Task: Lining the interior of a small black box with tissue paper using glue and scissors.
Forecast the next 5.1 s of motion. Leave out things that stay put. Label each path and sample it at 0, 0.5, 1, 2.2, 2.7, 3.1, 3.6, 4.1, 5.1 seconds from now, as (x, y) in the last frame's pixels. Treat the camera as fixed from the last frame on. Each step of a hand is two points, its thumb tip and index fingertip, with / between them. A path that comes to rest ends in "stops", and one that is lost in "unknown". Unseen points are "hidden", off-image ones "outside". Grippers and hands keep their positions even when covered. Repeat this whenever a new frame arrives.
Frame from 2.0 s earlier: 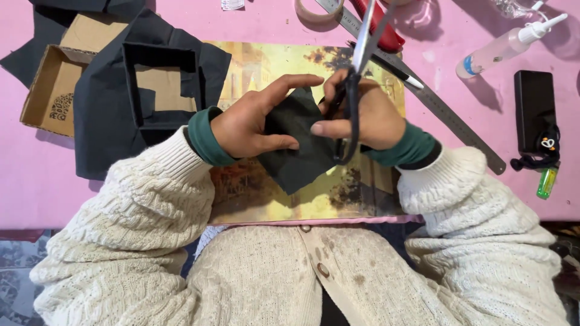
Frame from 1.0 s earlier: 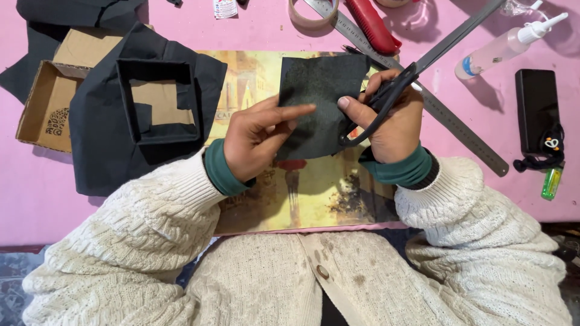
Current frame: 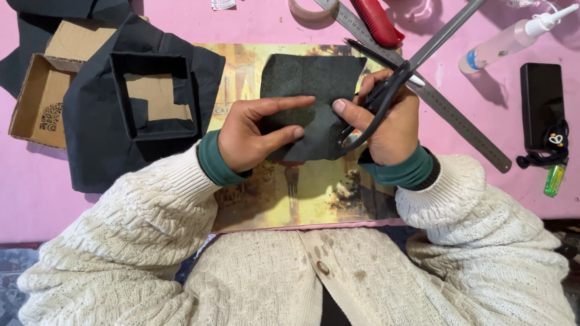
small square of black tissue paper: (310, 106) (286, 74) (269, 57) (289, 78) (290, 79) (290, 80) (289, 79) (290, 82) (299, 95)
black-handled scissors: (403, 70) (391, 74) (356, 186) (336, 157) (336, 157) (335, 154) (337, 154) (338, 155) (341, 150)
left hand: (303, 134)/(308, 100) (285, 112)/(286, 65) (276, 97)/(266, 46) (290, 115)/(285, 71) (291, 116)/(287, 72) (291, 118)/(288, 73) (291, 116)/(288, 73) (291, 119)/(288, 74) (305, 128)/(302, 85)
right hand: (333, 104)/(362, 94) (343, 117)/(353, 97) (377, 226)/(351, 207) (336, 184)/(319, 176) (334, 182)/(320, 177) (332, 179)/(320, 177) (327, 180)/(324, 180) (330, 181)/(326, 181) (326, 176)/(327, 183)

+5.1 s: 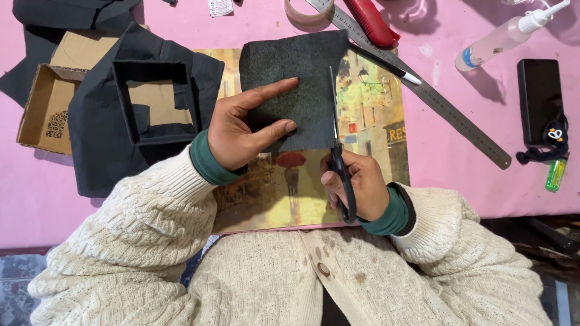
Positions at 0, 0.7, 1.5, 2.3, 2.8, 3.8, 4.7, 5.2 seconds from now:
small square of black tissue paper: (292, 92) (298, 108) (301, 114) (306, 120) (310, 126) stops
black-handled scissors: (337, 147) (341, 145) (344, 144) (348, 140) (351, 138) (349, 138) (357, 131) (421, 93)
left hand: (299, 126)/(295, 82) (303, 138)/(303, 95) (303, 144)/(306, 103) (300, 152)/(311, 112) (303, 157)/(314, 117) (301, 156)/(313, 116) (304, 158)/(316, 120) (299, 154)/(311, 128)
right hand: (322, 173)/(324, 181) (329, 169)/(325, 176) (336, 168)/(322, 163) (336, 163)/(332, 177) (341, 161)/(337, 179) (334, 168)/(331, 172) (339, 154)/(341, 174) (375, 121)/(382, 106)

